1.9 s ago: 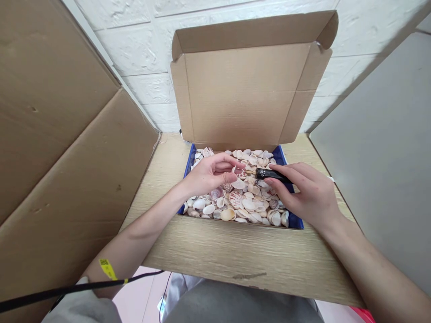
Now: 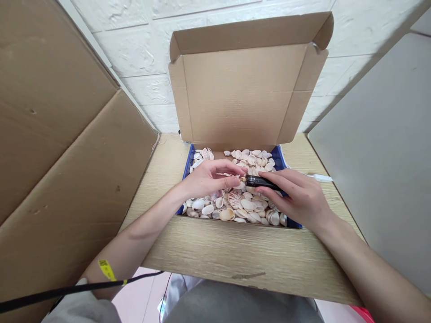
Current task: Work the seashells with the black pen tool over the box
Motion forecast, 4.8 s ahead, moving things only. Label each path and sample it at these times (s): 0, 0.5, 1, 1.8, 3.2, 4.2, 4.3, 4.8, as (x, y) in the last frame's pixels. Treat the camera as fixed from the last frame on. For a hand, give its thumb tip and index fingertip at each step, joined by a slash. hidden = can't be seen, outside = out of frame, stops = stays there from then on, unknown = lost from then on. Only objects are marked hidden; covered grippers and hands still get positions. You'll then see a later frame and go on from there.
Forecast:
black pen tool with brass tip: (262, 182) (262, 180) (262, 180) (271, 169) stops
small pale seashell: (238, 177) (238, 174) (238, 174) (231, 164) (234, 169) stops
left hand: (243, 184)/(244, 177) (243, 184)/(246, 169) (243, 185)/(245, 172) (240, 174)/(241, 159) (241, 181)/(244, 165) (240, 174)/(244, 162) (240, 174)/(243, 163) (241, 179)/(244, 166)
right hand: (259, 186)/(258, 178) (259, 185)/(260, 175) (259, 186)/(260, 175) (267, 175)/(268, 165) (265, 178)/(262, 167) (268, 175)/(268, 162) stops

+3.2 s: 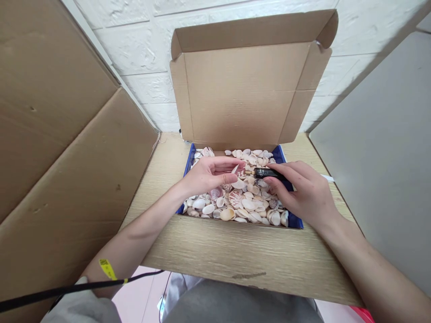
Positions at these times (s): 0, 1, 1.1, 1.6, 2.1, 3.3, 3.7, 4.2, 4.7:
right hand: (266, 178)/(264, 167) (269, 174)/(269, 162) (270, 174)/(271, 162) (268, 176)/(270, 165) (266, 178)/(266, 169) (267, 176)/(268, 165) stops

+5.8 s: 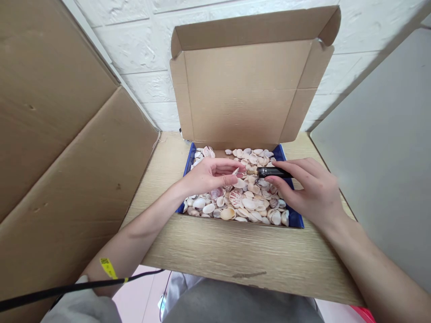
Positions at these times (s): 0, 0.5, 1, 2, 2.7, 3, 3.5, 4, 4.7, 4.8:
black pen tool with brass tip: (272, 172) (272, 172) (273, 172) (272, 173) (272, 172) (272, 173) (272, 172) (268, 178) (264, 182) (263, 182)
left hand: (242, 181)/(246, 169) (244, 182)/(246, 169) (243, 183)/(246, 170) (244, 182)/(245, 170) (243, 180)/(246, 167) (243, 181)/(246, 169) (243, 183)/(246, 170) (244, 189)/(248, 174) stops
right hand: (268, 176)/(270, 165) (267, 177)/(270, 166) (269, 174)/(272, 164) (268, 177)/(270, 166) (266, 177)/(267, 166) (267, 179)/(268, 167) (268, 177)/(269, 164) (263, 183)/(266, 172) (259, 188)/(258, 175) (259, 187)/(258, 174)

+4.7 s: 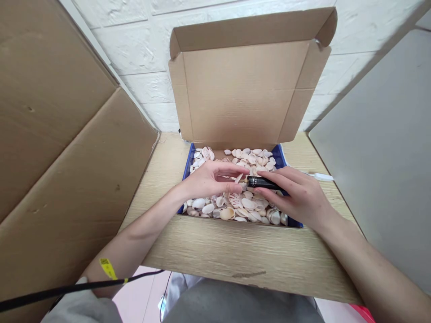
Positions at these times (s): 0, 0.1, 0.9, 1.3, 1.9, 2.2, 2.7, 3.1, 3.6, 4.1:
black pen tool with brass tip: (263, 182) (262, 182) (265, 180) (266, 178) (270, 173) stops
small pale seashell: (238, 179) (238, 178) (236, 172) (234, 166) (233, 164) (234, 168) stops
left hand: (246, 191)/(251, 174) (246, 189)/(250, 174) (245, 184)/(247, 169) (244, 174)/(244, 162) (242, 171)/(243, 158) (243, 176)/(244, 162) (243, 179)/(244, 164) stops
right hand: (258, 188)/(257, 175) (258, 187)/(257, 175) (259, 185)/(260, 174) (261, 183)/(263, 171) (264, 178)/(263, 167) (266, 176)/(265, 162) stops

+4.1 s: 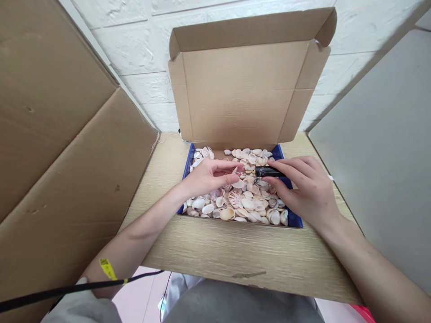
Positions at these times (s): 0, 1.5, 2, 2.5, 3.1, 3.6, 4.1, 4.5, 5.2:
black pen tool with brass tip: (270, 171) (266, 177) (263, 180) (264, 178) (269, 174) (272, 171) (273, 168) stops
left hand: (243, 178)/(245, 165) (244, 188)/(249, 172) (245, 189)/(250, 173) (244, 177)/(249, 170) (243, 175)/(242, 165) (240, 169)/(243, 157) (239, 168)/(244, 158) (241, 171)/(246, 160) (243, 175)/(246, 163)
right hand: (266, 175)/(265, 163) (264, 181)/(259, 169) (261, 185)/(257, 175) (261, 183)/(259, 172) (265, 179)/(266, 168) (267, 176)/(268, 165) (270, 173)/(270, 162) stops

